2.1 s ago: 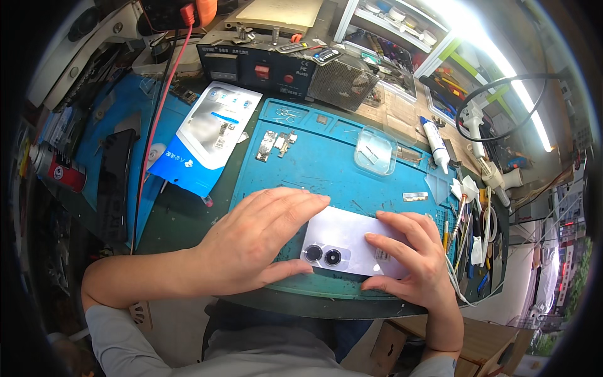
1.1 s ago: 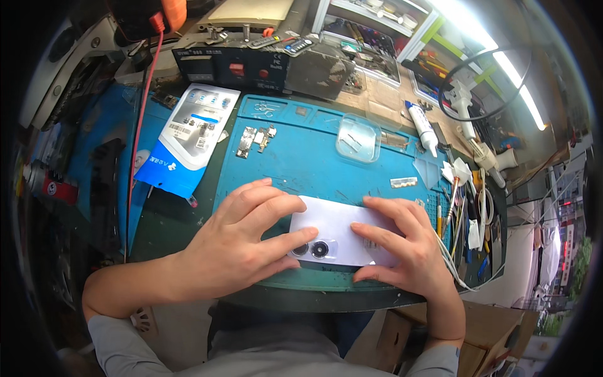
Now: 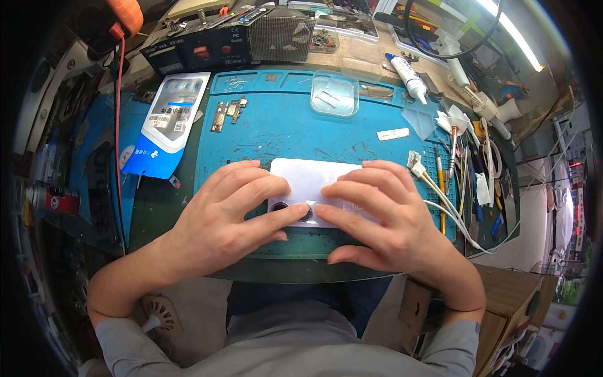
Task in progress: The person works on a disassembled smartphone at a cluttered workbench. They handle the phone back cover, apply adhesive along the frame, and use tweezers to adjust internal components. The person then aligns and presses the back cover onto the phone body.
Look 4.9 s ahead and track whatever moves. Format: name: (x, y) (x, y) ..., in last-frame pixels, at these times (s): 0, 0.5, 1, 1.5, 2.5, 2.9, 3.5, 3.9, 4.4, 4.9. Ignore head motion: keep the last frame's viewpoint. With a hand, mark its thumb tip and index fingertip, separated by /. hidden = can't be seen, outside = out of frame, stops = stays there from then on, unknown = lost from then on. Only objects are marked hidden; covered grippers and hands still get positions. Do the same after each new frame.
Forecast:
lavender smartphone: (330, 193) (331, 194) (330, 194) (334, 193) (338, 195) (341, 194) (345, 194) (348, 195) (339, 195) (333, 194)
left hand: (275, 237)/(300, 211) (262, 239)/(282, 207) (258, 233)/(283, 211) (267, 241)/(294, 210) (322, 216)/(338, 171) (332, 222)/(346, 166) (351, 220)/(369, 168) (359, 223)/(379, 172) (339, 225)/(355, 168) (295, 221)/(298, 174)
right hand: (335, 257)/(328, 207) (321, 270)/(313, 208) (322, 267)/(315, 209) (320, 258)/(323, 208) (409, 239)/(396, 214) (399, 241)/(391, 219) (393, 247)/(388, 219) (390, 250)/(384, 218) (392, 241)/(394, 213) (377, 222)/(385, 201)

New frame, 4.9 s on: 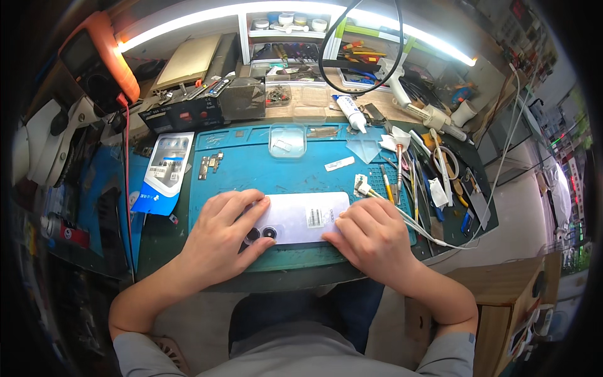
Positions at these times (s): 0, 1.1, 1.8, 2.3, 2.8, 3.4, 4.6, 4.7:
lavender smartphone: (294, 219) (292, 230) (283, 250) (292, 248) (355, 282) (384, 280) (380, 284) (380, 283)
SIM card tray: hidden hidden hidden hidden (404, 304) (389, 323) (383, 333) (382, 332)
white multi-head charging cable: (439, 242) (434, 254) (405, 240) (382, 227) (461, 248) (475, 247) stops
left hand: (267, 242)/(265, 205) (268, 242)/(268, 220) (266, 255)/(282, 236) (274, 256)/(285, 231) (339, 286)/(352, 272) (375, 286)/(380, 269) (375, 292)/(377, 272) (374, 291)/(376, 271)
right hand: (335, 237)/(339, 219) (316, 242)/(316, 227) (315, 195)/(318, 185) (289, 133)/(296, 125) (404, 317)/(408, 309) (388, 329)/(396, 324) (376, 335)/(398, 331) (375, 335)/(396, 333)

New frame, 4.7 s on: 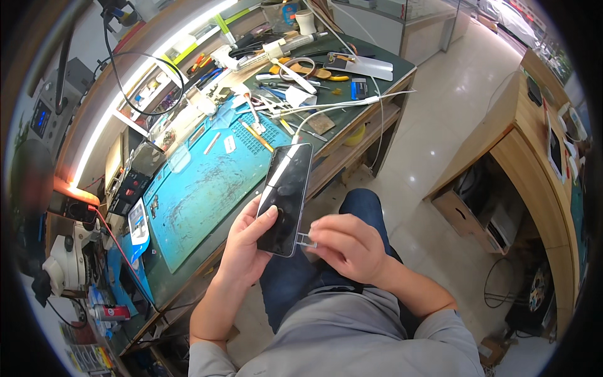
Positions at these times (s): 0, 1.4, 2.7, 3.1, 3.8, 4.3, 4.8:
lavender smartphone: (285, 199) (285, 200) (287, 199) (291, 200) (303, 209) (298, 236) (228, 251)
white multi-head charging cable: (371, 100) (373, 99) (373, 99) (376, 99) (377, 129) (374, 151) (339, 190)
left hand: (273, 207)/(279, 192) (271, 209)/(280, 197) (275, 209)/(278, 192) (279, 210)/(284, 194) (286, 217)/(295, 200) (284, 251)/(286, 222) (212, 250)/(219, 234)
right hand: (312, 248)/(314, 232) (310, 248)/(311, 225) (311, 250)/(308, 233) (313, 247)/(312, 231) (309, 254)/(307, 250) (328, 243)/(330, 246) (244, 225)/(241, 220)

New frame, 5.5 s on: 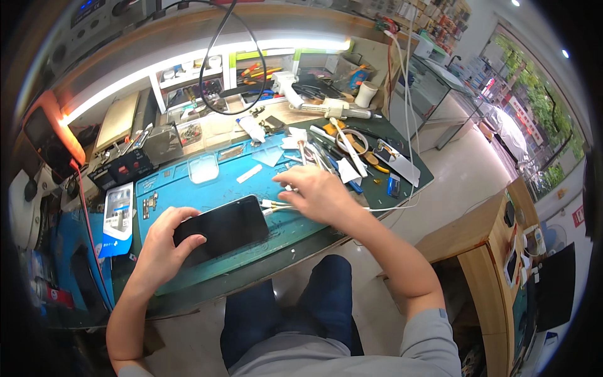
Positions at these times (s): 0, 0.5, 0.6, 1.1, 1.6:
lavender smartphone: (221, 229) (223, 235) (223, 236) (227, 234) (197, 248)
crumpled white wipe: (348, 171) (348, 171) (348, 167) (352, 149) (243, 257)
left hand: (203, 241)/(196, 217) (201, 246)/(197, 221) (199, 247)/(198, 221) (212, 247)/(220, 226) (237, 274)/(251, 261)
right hand: (280, 199)/(277, 185) (292, 184)/(295, 173) (324, 162)/(329, 155) (356, 159)/(361, 157) (242, 268)/(233, 262)

